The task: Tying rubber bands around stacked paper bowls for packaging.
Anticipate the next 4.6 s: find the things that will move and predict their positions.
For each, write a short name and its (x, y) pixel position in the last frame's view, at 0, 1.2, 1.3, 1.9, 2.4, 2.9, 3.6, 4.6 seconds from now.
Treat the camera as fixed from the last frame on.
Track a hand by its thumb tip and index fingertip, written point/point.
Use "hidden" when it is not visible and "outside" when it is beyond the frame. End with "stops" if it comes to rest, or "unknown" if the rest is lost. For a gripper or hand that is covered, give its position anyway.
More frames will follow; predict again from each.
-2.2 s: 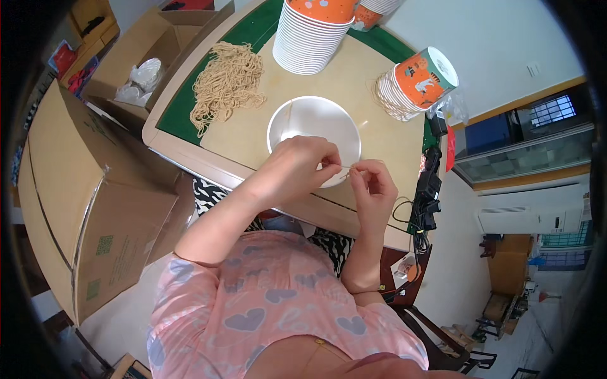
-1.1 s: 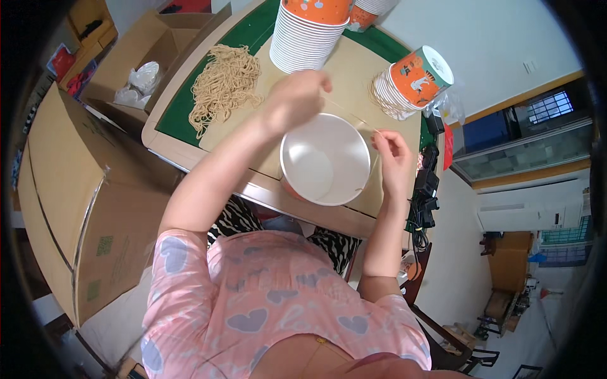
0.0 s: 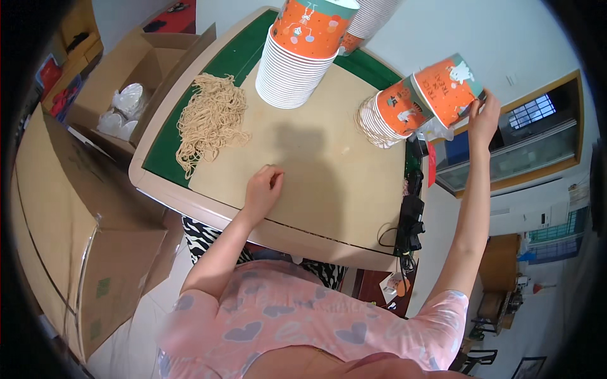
orange paper bowl: (447, 90) (408, 105) stops
orange paper bowl: (313, 25) (306, 25) (309, 23) outside (365, 200) (327, 206) (373, 181) (375, 166)
orange paper bowl: hidden hidden hidden (334, 12) (318, 94) (309, 131) (310, 146) (301, 158)
left hand: (281, 175)/(282, 172) (285, 177)/(284, 176) (286, 177)/(285, 176) (290, 176)/(288, 176) (242, 138)/(250, 132) (306, 124)/(298, 84) (304, 188)/(304, 183) (227, 154)/(227, 151)
right hand: (479, 100)/(484, 89) (352, 18)/(358, 5) (345, 15)/(352, 5) outside (401, 207)/(405, 181) (366, 209)/(363, 202) (394, 203)/(400, 179) (357, 218)/(356, 210)

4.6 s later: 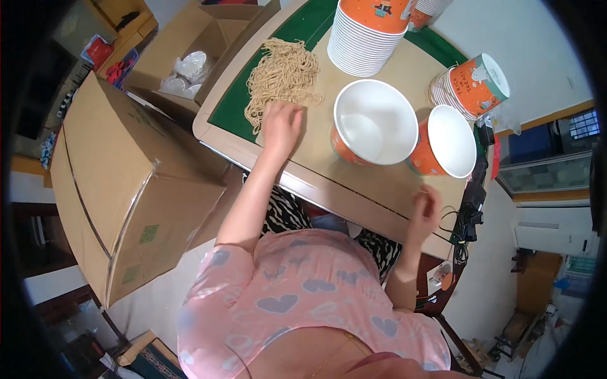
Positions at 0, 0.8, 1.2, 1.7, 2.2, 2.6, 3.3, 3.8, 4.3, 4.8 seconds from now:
orange paper bowl: (374, 123) (374, 123) (374, 123) (374, 123) (374, 123) (374, 123) (375, 139) stops
tan string: hidden (310, 65) (325, 103) (309, 156) (310, 162) (364, 169) (395, 199) (391, 213) (376, 235) (372, 231)
left hand: (298, 114)/(298, 111) (310, 51)/(309, 52) (329, 94)/(327, 89) (341, 194)/(342, 189) (344, 189)/(345, 185) (294, 118)/(292, 113) (360, 186)/(366, 182) (387, 195)/(379, 229) (372, 238)/(370, 239) (366, 229)/(365, 229)
right hand: (423, 194)/(423, 186) (391, 195)/(389, 191) (390, 197)/(388, 193) (350, 190)/(350, 186) (358, 190)/(357, 185) (449, 204)/(447, 205) (401, 201)/(400, 200) (390, 216)/(396, 213) (383, 237)/(386, 232) (378, 236)/(381, 231)

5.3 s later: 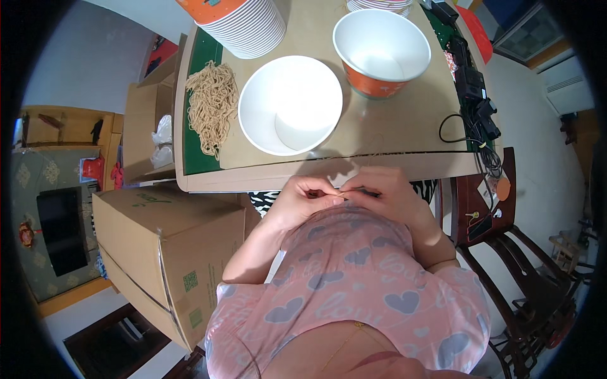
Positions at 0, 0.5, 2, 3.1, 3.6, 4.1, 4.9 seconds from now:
orange paper bowl: (290, 105) (290, 105) (290, 105) (292, 101) (291, 102) (292, 101) (274, 105)
tan string: (341, 193) (342, 189) (341, 189) (331, 133) (331, 131) (332, 132) (322, 120)
left hand: (340, 200)/(343, 200) (338, 196)/(339, 194) (336, 191)/(335, 191) (319, 136)/(327, 127) (321, 135)/(327, 125) (323, 135)/(328, 128) (323, 125)/(318, 101)
right hand: (351, 195)/(348, 189) (349, 193)/(349, 186) (349, 190)/(347, 184) (332, 138)/(335, 136) (333, 136)/(336, 133) (333, 134)/(337, 133) (329, 125)/(326, 92)

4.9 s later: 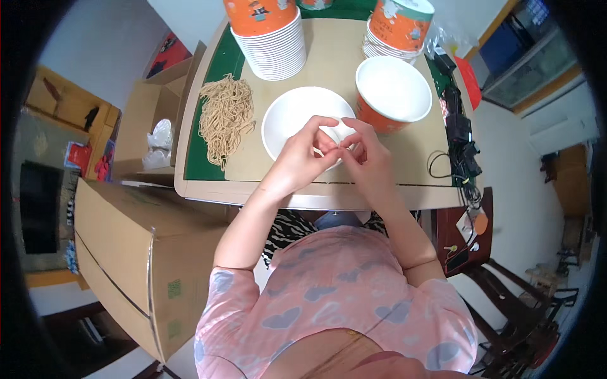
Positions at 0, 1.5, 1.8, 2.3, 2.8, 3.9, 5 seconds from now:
orange paper bowl: (306, 125) (272, 146) stops
tan string: (337, 146) (323, 171) (326, 166) (358, 165) (355, 167) (354, 168) (344, 167)
left hand: (337, 151)/(334, 129) (350, 160)/(340, 156) (349, 157)/(342, 156) (354, 171)/(351, 167) (350, 172)/(347, 167) (348, 169)/(343, 166) (335, 165)/(333, 162)
right hand: (342, 151)/(345, 123) (342, 168)/(340, 163) (349, 165)/(348, 160) (361, 165)/(363, 158) (361, 167)/(372, 141) (361, 167)/(371, 139) (349, 168)/(362, 142)

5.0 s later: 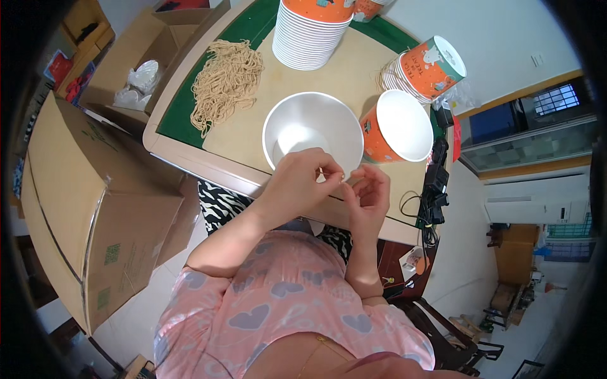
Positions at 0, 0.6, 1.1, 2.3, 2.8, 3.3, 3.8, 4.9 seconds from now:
orange paper bowl: (313, 135) (313, 135) (313, 135) (313, 135) (313, 135) (314, 137) (312, 125) (304, 104)
tan string: (343, 181) (333, 164) (330, 165) (333, 161) (346, 161) (323, 148) (333, 121) (316, 144)
left hand: (337, 177)/(335, 173) (331, 167)/(328, 163) (334, 167)/(334, 159) (328, 158)/(328, 153) (337, 160)/(337, 155) (286, 134)/(291, 127) (315, 163)/(325, 143) (311, 142)/(314, 139)
right hand: (345, 183)/(367, 164) (333, 171)/(336, 167) (340, 170)/(345, 165) (339, 167)/(340, 164) (350, 163)/(354, 159) (351, 168)/(352, 166) (366, 116)/(368, 104) (373, 167)/(376, 154)

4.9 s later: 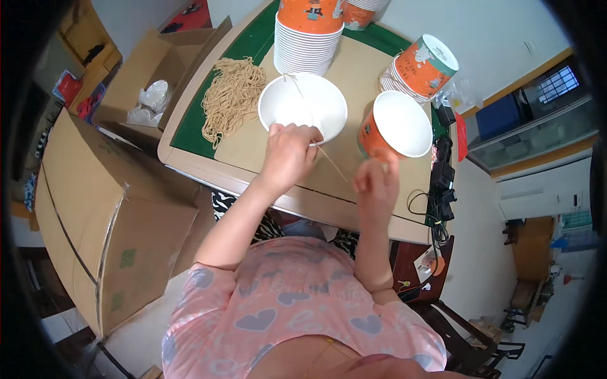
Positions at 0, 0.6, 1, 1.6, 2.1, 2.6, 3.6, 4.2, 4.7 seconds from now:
orange paper bowl: (303, 110) (316, 112) (319, 117) stops
tan string: (319, 147) (319, 126) (313, 139) (309, 117) (308, 117) (316, 130) (311, 124) (308, 119) (309, 118)
left hand: (314, 146)/(317, 143) (326, 155)/(322, 145) (314, 157)/(314, 147) (332, 143)/(336, 139) (331, 147)/(337, 142) (330, 180)/(331, 175) (336, 164)/(336, 157) (330, 150)/(334, 148) (332, 148)/(333, 148)
right hand: (374, 164)/(375, 152) (333, 149)/(334, 148) (338, 157)/(339, 159) (341, 159)/(339, 161) (340, 158)/(337, 160) (338, 180)/(338, 178) (339, 170)/(340, 168) (341, 158)/(340, 158) (341, 156)/(340, 155)

